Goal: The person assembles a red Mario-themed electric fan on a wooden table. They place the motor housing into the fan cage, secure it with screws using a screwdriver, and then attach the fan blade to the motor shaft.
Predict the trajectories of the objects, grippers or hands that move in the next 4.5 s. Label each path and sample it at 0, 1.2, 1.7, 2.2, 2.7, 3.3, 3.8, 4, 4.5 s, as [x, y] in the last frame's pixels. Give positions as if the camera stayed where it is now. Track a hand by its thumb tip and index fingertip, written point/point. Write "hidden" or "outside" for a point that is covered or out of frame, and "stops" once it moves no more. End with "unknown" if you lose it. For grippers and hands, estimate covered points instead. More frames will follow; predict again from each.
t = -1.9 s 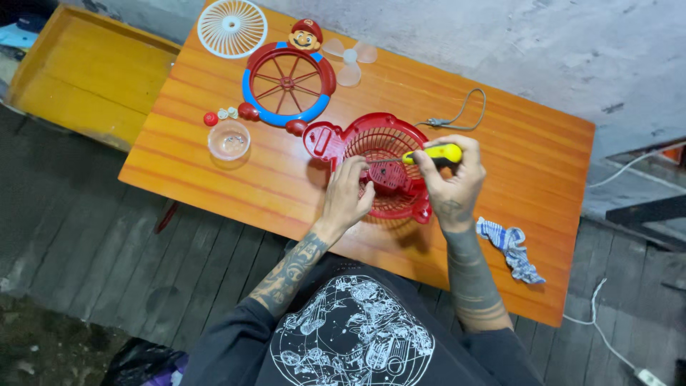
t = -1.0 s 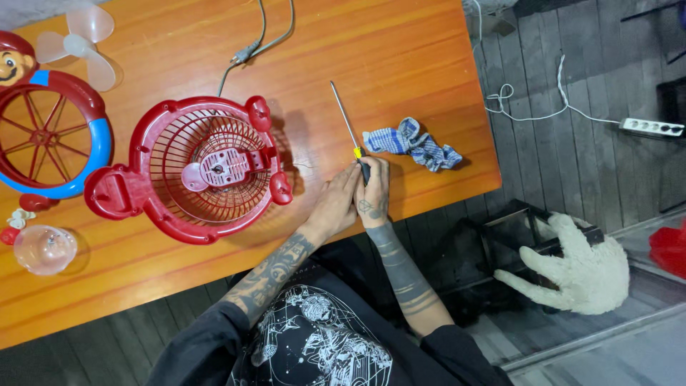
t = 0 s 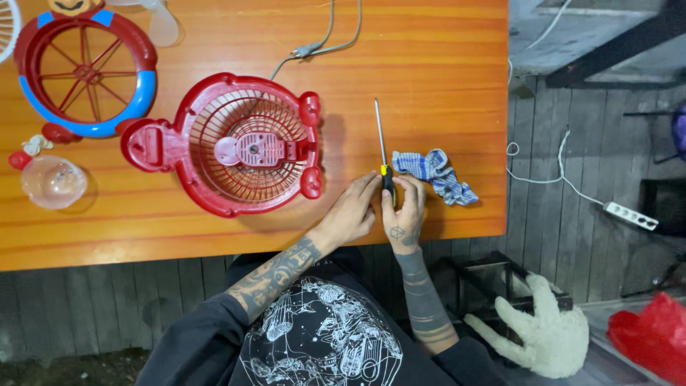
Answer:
yellow and black screwdriver: [383, 157] [403, 145] stops
translucent three-blade fan propeller: [152, 9] [152, 9] [152, 9] [152, 9] [152, 9] [152, 9] outside outside [167, 169]
left hand: [369, 211]/[377, 176] [50, 218]/[47, 199] [2, 209]/[3, 191] outside outside [24, 27]/outside [18, 30]/outside outside [156, 171]/[183, 159]
right hand: [386, 190]/[396, 178] [88, 211]/[73, 207] [12, 189]/[3, 184] [11, 150]/[7, 146] outside outside outside outside [186, 176]/[194, 172]

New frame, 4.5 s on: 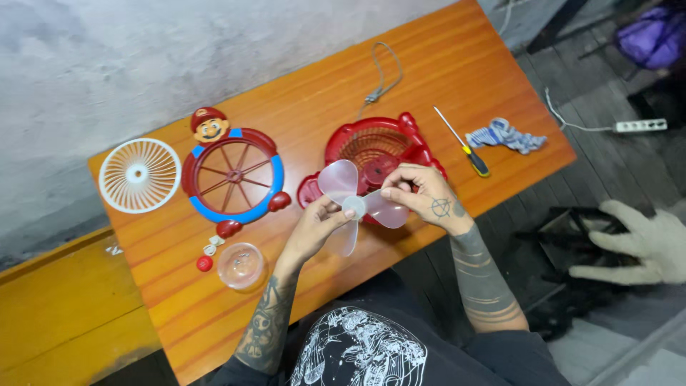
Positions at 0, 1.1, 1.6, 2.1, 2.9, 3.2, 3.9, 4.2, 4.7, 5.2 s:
translucent three-blade fan propeller: [355, 207] [491, 166] [495, 146] [473, 170] [469, 174] [476, 173] [479, 176] [470, 175] [477, 175] [483, 174]
blue and white striped cloth: [505, 137] [522, 142] [546, 130] [519, 128] [519, 145] [548, 142] [544, 134] [521, 137] [550, 141] [527, 153]
left hand: [351, 210]/[355, 199] [497, 170]/[496, 154] [506, 152]/[499, 130] [484, 176]/[476, 153] [475, 184]/[475, 156] [483, 179]/[476, 153] [484, 174]/[481, 154] [475, 174]/[471, 154] [482, 171]/[480, 152] [489, 170]/[488, 154]
right hand: [385, 195]/[385, 192] [493, 142]/[485, 135] [564, 121]/[564, 113] [510, 146]/[517, 135] [511, 158]/[521, 149] [516, 153]/[523, 145] [524, 145]/[530, 133] [533, 144]/[537, 133] [532, 156]/[534, 147] [535, 159]/[537, 149]

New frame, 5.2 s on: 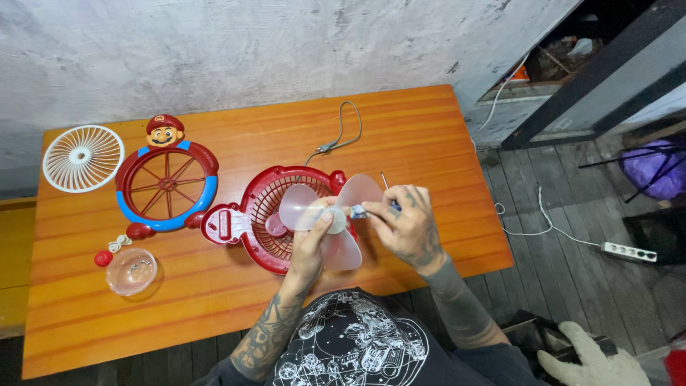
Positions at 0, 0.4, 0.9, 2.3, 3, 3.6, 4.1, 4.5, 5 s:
blue and white striped cloth: [381, 209] [384, 203] [403, 208] [395, 191] [402, 182] [388, 187] [394, 187] [393, 192] [397, 192]
right hand: [370, 213]/[366, 202] [375, 205]/[373, 195] [370, 214]/[367, 205] [370, 208]/[367, 199] [379, 197]/[377, 189] [365, 210]/[362, 204] [362, 210]/[356, 200] [363, 214]/[361, 205] [373, 211]/[371, 204]

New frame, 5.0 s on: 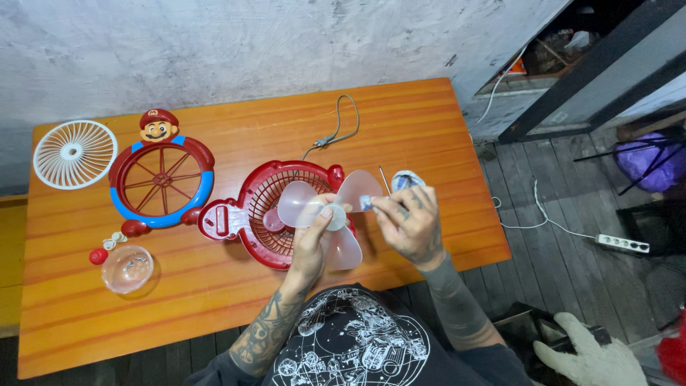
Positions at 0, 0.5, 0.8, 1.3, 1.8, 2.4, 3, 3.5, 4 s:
translucent three-blade fan propeller: [333, 217] [340, 221] [344, 224] [351, 226] [341, 221] [335, 219] [338, 218] [349, 227] [352, 197]
blue and white striped cloth: [399, 190] [404, 187] [399, 185] [403, 182] [395, 190] [404, 190] [407, 201] [399, 191] [398, 214]
left hand: [326, 210]/[336, 198] [334, 215]/[345, 203] [339, 219]/[350, 209] [347, 221]/[359, 212] [334, 213]/[348, 204] [327, 211]/[339, 200] [330, 213]/[342, 198] [347, 220]/[360, 218] [286, 193]/[350, 188]
right hand: [375, 209]/[372, 202] [382, 201]/[380, 194] [377, 203]/[375, 195] [377, 207]/[376, 198] [367, 217]/[363, 209] [377, 213]/[373, 204] [389, 221]/[387, 216] [384, 213]/[380, 205] [393, 201]/[393, 193]

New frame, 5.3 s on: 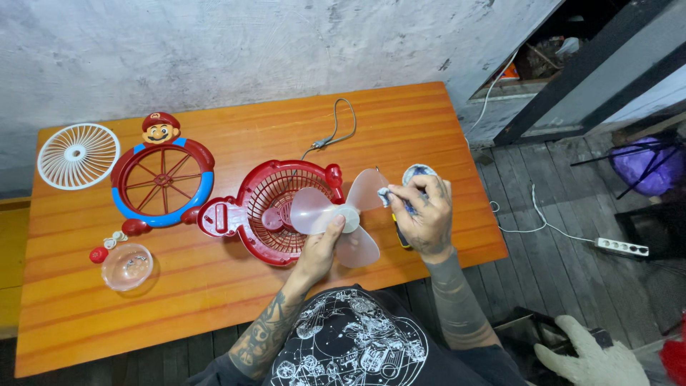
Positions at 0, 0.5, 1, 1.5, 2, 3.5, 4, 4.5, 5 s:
translucent three-blade fan propeller: [346, 219] [353, 230] [379, 224] [406, 211] [413, 216] [333, 231] [322, 228] [325, 238] [324, 229]
blue and white striped cloth: [411, 187] [379, 205] [432, 193] [468, 184] [473, 183] [406, 197] [393, 202] [365, 217] [363, 222]
left hand: [339, 220]/[355, 219] [347, 227]/[360, 235] [374, 223]/[387, 230] [401, 211]/[412, 214] [410, 218]/[421, 217] [326, 235]/[343, 228] [314, 230]/[334, 232] [318, 237]/[334, 245] [312, 227]/[333, 227]
right hand: [385, 199]/[386, 192] [376, 206]/[378, 197] [417, 193]/[425, 187] [454, 183]/[460, 178] [458, 184]/[464, 178] [367, 206]/[371, 199] [356, 203]/[361, 198] [340, 232]/[334, 219] [345, 228]/[335, 217]

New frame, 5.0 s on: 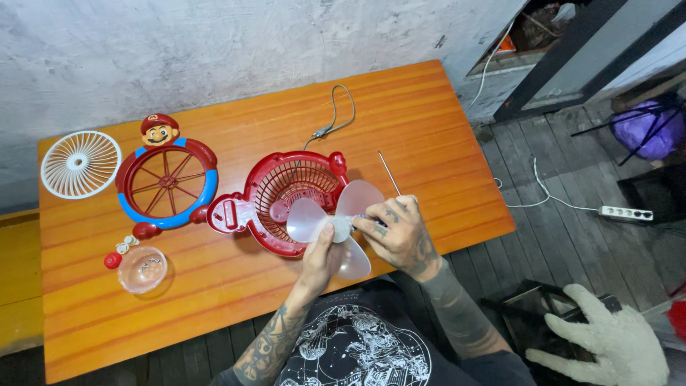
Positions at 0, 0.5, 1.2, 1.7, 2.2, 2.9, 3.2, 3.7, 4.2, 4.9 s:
translucent three-blade fan propeller: [338, 228] [348, 220] [373, 212] [381, 208] [388, 210] [364, 191] [395, 192] [395, 198] [400, 200] [386, 196]
blue and white striped cloth: [379, 223] [397, 192] [412, 180] [417, 176] [433, 181] [445, 185] [460, 145] [437, 150] stops
left hand: [326, 227]/[347, 225] [338, 222]/[358, 218] [368, 210]/[381, 215] [380, 207]/[388, 213] [386, 208]/[392, 216] [368, 197]/[369, 182] [399, 202]/[395, 183] [399, 203]/[399, 190] [402, 204]/[403, 191] [390, 201]/[386, 184]
right hand: [361, 229]/[352, 220] [386, 192]/[388, 183] [395, 188]/[396, 178] [412, 175]/[414, 167] [421, 175]/[423, 169] [435, 176]/[437, 172] [417, 181]/[415, 174] [422, 155]/[429, 149] [414, 171]/[419, 164] [412, 173]/[416, 167]

